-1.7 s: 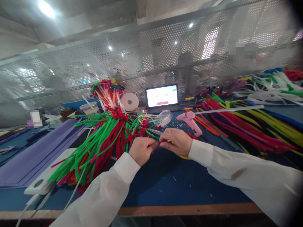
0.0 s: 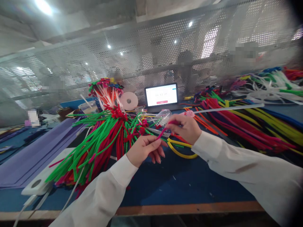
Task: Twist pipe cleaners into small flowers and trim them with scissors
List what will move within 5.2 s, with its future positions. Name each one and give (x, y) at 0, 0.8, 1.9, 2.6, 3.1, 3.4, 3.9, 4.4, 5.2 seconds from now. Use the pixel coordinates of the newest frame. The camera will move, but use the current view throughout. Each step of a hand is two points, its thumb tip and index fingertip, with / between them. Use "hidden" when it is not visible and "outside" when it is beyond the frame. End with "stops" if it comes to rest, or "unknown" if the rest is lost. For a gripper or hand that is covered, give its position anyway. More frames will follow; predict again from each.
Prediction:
magenta pipe cleaner: (160, 136) (167, 163) (169, 168) (167, 165) (166, 165) (168, 165) (168, 164) (165, 166) (163, 164)
left hand: (162, 141)/(167, 148) (169, 147)/(169, 151) (171, 150)/(171, 152) (164, 146)/(162, 143) (158, 139)/(157, 142) (158, 141)/(158, 140) (156, 145)/(162, 142) (156, 146)/(164, 144) (160, 141)/(159, 137)
right hand: (167, 126)/(169, 127) (161, 133)/(164, 141) (162, 143)/(168, 142) (159, 138)/(165, 141) (160, 140)/(163, 140) (161, 141)/(163, 139) (161, 142)/(163, 140) (163, 146)/(163, 140) (163, 142)/(164, 136)

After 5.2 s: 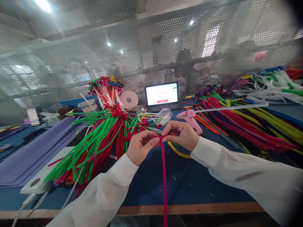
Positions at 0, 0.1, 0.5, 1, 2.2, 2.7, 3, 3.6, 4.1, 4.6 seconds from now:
magenta pipe cleaner: (164, 164) (162, 164) (160, 163) (148, 158) (147, 163) (145, 167) (145, 162) (162, 140) (152, 133) (151, 128)
left hand: (160, 140)/(159, 137) (159, 138)/(159, 139) (162, 140)/(160, 140) (159, 140)/(158, 143) (163, 144)/(162, 148) (162, 142)/(161, 147) (162, 143)/(162, 144) (156, 143)/(162, 144) (147, 133)/(150, 122) (166, 150)/(164, 144)
right hand: (163, 141)/(165, 136) (163, 142)/(163, 135) (164, 136)/(165, 139) (163, 139)/(161, 138) (166, 145)/(165, 140) (163, 137)/(163, 138) (164, 132)/(165, 134) (161, 139)/(164, 144) (160, 146)/(160, 148) (164, 144)/(159, 146)

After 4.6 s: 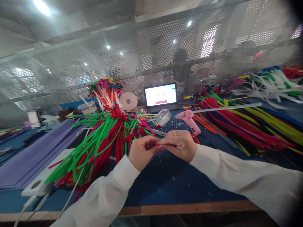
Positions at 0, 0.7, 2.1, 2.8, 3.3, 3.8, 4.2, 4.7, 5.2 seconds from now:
magenta pipe cleaner: (149, 129) (147, 124) (141, 118) (137, 124) (140, 123) (143, 119) (142, 121) (139, 128) (137, 119)
yellow and red handled scissors: (171, 141) (173, 142) (169, 142) (169, 143) (169, 143) (169, 143) (169, 143) (172, 133) (173, 138)
left hand: (165, 151)/(162, 145) (160, 146)/(160, 141) (128, 124)/(133, 133) (127, 124)/(133, 125) (130, 125)/(135, 127) (131, 126)/(136, 127) (131, 126)/(136, 130) (142, 129)/(140, 121) (133, 125)/(132, 127)
right hand: (162, 145)/(157, 147) (177, 145)/(175, 135) (183, 150)/(165, 156) (181, 149)/(167, 157) (182, 148)/(165, 159) (180, 147)/(165, 158) (166, 144)/(171, 158) (169, 138)/(178, 137) (172, 140)/(182, 138)

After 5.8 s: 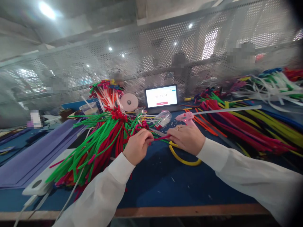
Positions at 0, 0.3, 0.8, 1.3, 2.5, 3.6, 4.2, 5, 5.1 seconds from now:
magenta pipe cleaner: (158, 139) (165, 136) (162, 145) (162, 142) (163, 139) (164, 144) stops
left hand: (151, 138)/(153, 141) (153, 142)/(159, 133) (161, 148)/(163, 138) (159, 141)/(166, 155) (162, 141)/(165, 149) (166, 146)/(167, 155) (163, 144)/(170, 159) (164, 144)/(174, 157) (163, 143)/(174, 156)

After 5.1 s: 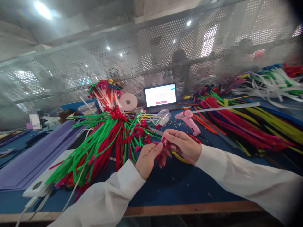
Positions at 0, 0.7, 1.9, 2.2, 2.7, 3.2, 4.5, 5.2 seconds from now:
magenta pipe cleaner: (164, 143) (165, 140) (162, 140) (163, 140) (166, 150) (162, 150) stops
left hand: (162, 142)/(172, 155) (162, 143)/(169, 157) (159, 142)/(159, 146) (160, 143)/(160, 149) (162, 154)/(162, 155) (160, 150)/(160, 155) (161, 149)/(160, 154) (162, 145)/(159, 152)
right hand: (165, 133)/(167, 142) (162, 141)/(164, 143) (168, 128)/(168, 139) (166, 134)/(169, 140) (161, 145)/(166, 150) (163, 147)/(167, 153) (164, 147)/(165, 151) (168, 147)/(167, 150)

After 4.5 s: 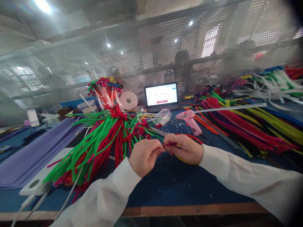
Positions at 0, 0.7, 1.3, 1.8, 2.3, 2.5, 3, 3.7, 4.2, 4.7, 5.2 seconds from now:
magenta pipe cleaner: (165, 148) (165, 149) (165, 148) (164, 149) (164, 147) (165, 150) (170, 142) (165, 149) (165, 146) (165, 149) (165, 151)
left hand: (163, 149)/(162, 153) (164, 145)/(161, 152) (163, 145)/(161, 152) (163, 147)/(161, 154) (160, 149)/(164, 150) (166, 151)/(164, 156) (171, 152)/(168, 156) (171, 154)/(169, 153) (170, 152)/(167, 154) (172, 155)/(168, 156) (173, 156)/(169, 157)
right hand: (166, 147)/(167, 151) (170, 146)/(168, 149) (171, 146)/(168, 148) (170, 145)/(169, 148) (166, 146)/(167, 147) (171, 144)/(169, 148) (171, 128)/(168, 136) (166, 137)/(169, 147) (167, 138)/(169, 146) (167, 142)/(173, 146) (165, 148)/(173, 147)

